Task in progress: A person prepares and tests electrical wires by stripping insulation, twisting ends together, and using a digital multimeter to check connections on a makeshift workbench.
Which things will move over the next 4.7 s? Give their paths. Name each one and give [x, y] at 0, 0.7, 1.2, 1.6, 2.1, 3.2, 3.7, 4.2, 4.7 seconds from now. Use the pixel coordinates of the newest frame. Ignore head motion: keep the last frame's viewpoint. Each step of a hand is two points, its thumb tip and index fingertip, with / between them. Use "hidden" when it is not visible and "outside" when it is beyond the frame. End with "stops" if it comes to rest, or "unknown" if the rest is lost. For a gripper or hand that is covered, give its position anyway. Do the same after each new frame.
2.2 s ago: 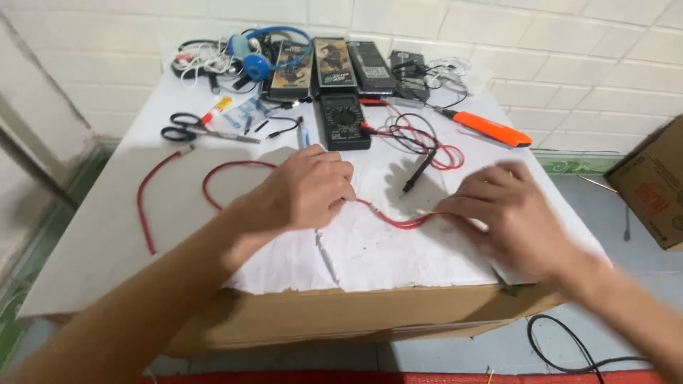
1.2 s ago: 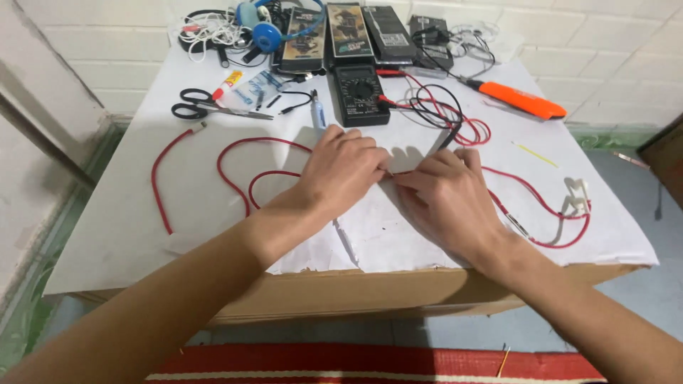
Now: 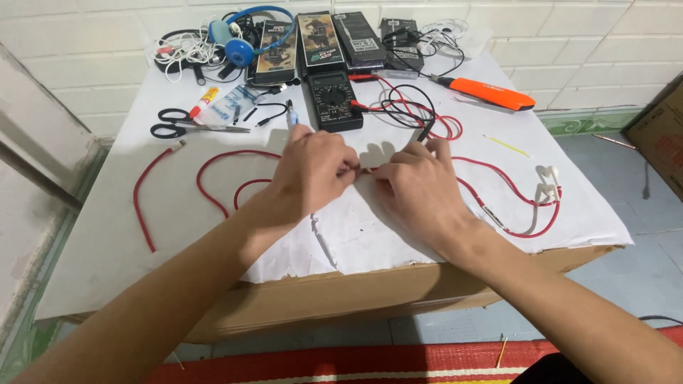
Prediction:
red earphone cable with white earbuds: [365, 171] [367, 175] [382, 172] [384, 169] [371, 182] [394, 180] [390, 181] [399, 176] [411, 174]
thin cotton swab: [369, 170] hidden hidden hidden hidden hidden [394, 182] hidden hidden
left hand: [352, 171]/[353, 174] [341, 185]/[348, 183] [366, 173]/[358, 172] [368, 167]/[365, 169] [351, 178]/[354, 177] [389, 211]/[367, 199] [371, 186]/[374, 189] [370, 198]/[369, 191] [386, 176]/[382, 175]
right hand: [385, 182]/[379, 180] [391, 186]/[386, 185] [413, 177]/[406, 172] [424, 178]/[419, 173] [408, 178]/[405, 175] [409, 199]/[411, 193] [412, 198]/[406, 195] [438, 183]/[435, 188] [460, 194]/[461, 194]

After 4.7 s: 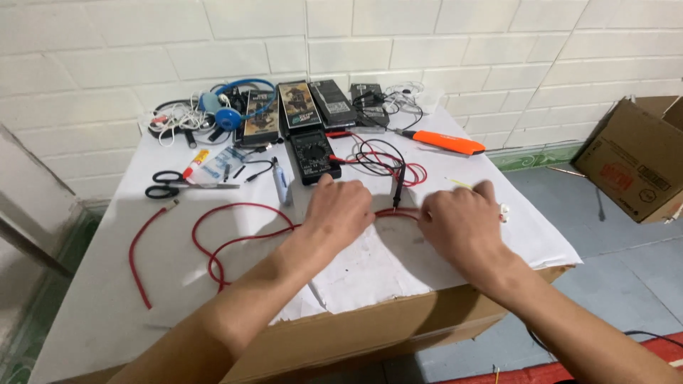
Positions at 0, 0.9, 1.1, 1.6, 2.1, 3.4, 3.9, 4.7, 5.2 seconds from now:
red earphone cable with white earbuds: [384, 213] [368, 232] [366, 224] [368, 222] [370, 218] [376, 235] [389, 228] stops
thin cotton swab: hidden hidden hidden hidden hidden [389, 231] [414, 213] hidden hidden
left hand: [363, 216]/[359, 215] [348, 229]/[343, 227] [345, 227]/[340, 228] [352, 226]/[346, 224] [355, 218]/[360, 217] [359, 239]/[369, 236] [375, 228]/[374, 235] [378, 228]/[371, 233] [377, 222]/[371, 229]
right hand: [428, 227]/[429, 228] [390, 235]/[387, 238] [400, 225]/[399, 229] [395, 228]/[396, 232] [411, 222]/[410, 225] [402, 240]/[401, 236] [413, 236]/[415, 237] [404, 230]/[404, 234] [415, 229]/[414, 231]

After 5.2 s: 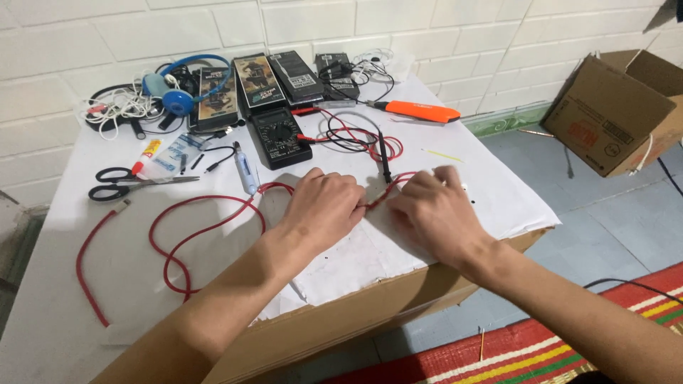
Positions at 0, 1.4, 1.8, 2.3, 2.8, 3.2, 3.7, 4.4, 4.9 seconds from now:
red earphone cable with white earbuds: [372, 205] [377, 210] [374, 221] [378, 212] [374, 213] [375, 207] [367, 219] [357, 240] [359, 231]
thin cotton swab: hidden hidden [382, 216] [387, 208] [392, 200] [395, 190] hidden hidden hidden
left hand: [356, 203]/[350, 211] [356, 219]/[355, 226] [358, 222]/[354, 227] [361, 215]/[361, 220] [352, 214]/[342, 228] [352, 215]/[343, 229] [344, 220]/[333, 233] [334, 240]/[331, 246] [333, 238]/[331, 245]
right hand: [396, 207]/[396, 210] [415, 182]/[415, 182] [398, 220]/[403, 223] [401, 219]/[403, 220] [408, 205]/[406, 204] [416, 203]/[415, 204] [459, 193]/[460, 203] [416, 176]/[419, 178] [425, 186]/[434, 189]

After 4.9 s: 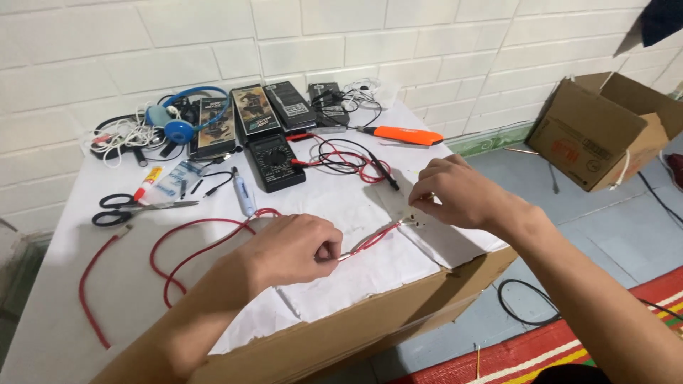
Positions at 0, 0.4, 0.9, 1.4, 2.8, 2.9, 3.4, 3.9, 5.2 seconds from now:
left hand: [328, 259]/[327, 266] [338, 257]/[334, 252] [336, 267]/[332, 257] [334, 257]/[331, 259] [328, 252]/[325, 263] stops
right hand: [414, 207]/[423, 210] [405, 207]/[413, 206] [377, 244]/[379, 244] [367, 256]/[372, 257] [426, 208]/[428, 206] [432, 206]/[434, 206] [383, 255]/[392, 260] [385, 238]/[392, 244] [408, 237]/[408, 232]

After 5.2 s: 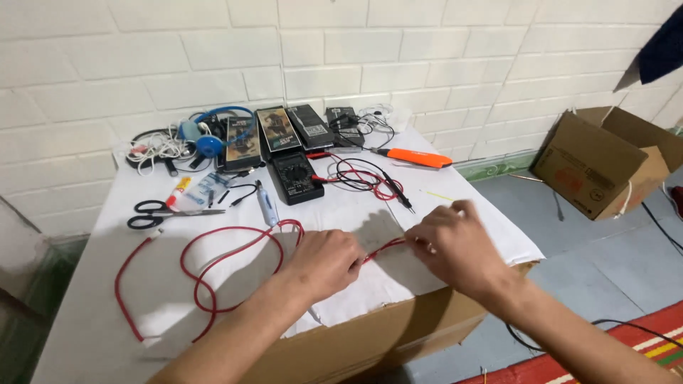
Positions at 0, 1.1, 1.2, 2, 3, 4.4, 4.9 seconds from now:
left hand: [350, 260]/[344, 268] [350, 259]/[346, 270] [350, 259]/[346, 269] [351, 255]/[353, 265] [371, 268]/[358, 248] [333, 263]/[347, 257] [341, 260]/[352, 254]
right hand: [417, 243]/[418, 239] [388, 247]/[392, 247] [390, 254]/[395, 256] [421, 234]/[423, 237] [384, 226]/[389, 228] [413, 228]/[416, 231] [405, 234]/[403, 229]

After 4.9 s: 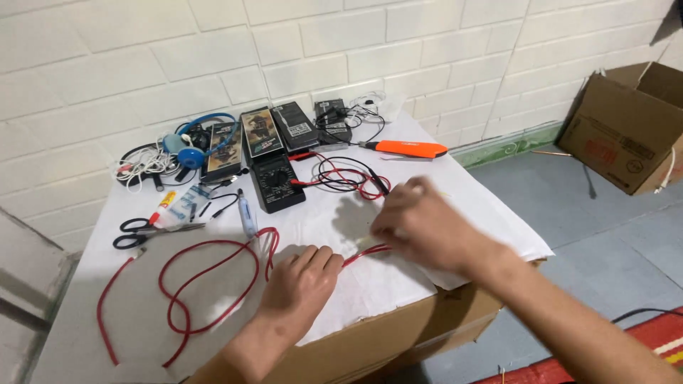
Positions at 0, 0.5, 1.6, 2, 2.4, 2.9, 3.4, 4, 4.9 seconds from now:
red earphone cable with white earbuds: [352, 259] [347, 268] [349, 256] [350, 258] [346, 259] [340, 266] [331, 270] [337, 267] [334, 255]
left hand: [320, 277]/[331, 270] [335, 270]/[328, 269] [335, 261]/[325, 275] [333, 260]/[332, 267] [327, 266]/[326, 266] [318, 275]/[329, 271] [317, 278]/[320, 281] [309, 279]/[323, 281] [322, 280]/[355, 248]
right hand: [382, 245]/[381, 239] [377, 258]/[381, 258] [403, 227]/[410, 225] [365, 240]/[364, 234] [378, 242]/[377, 237] [400, 224]/[400, 225] [375, 247]/[375, 249] [406, 220]/[402, 214] [446, 230]/[433, 218]

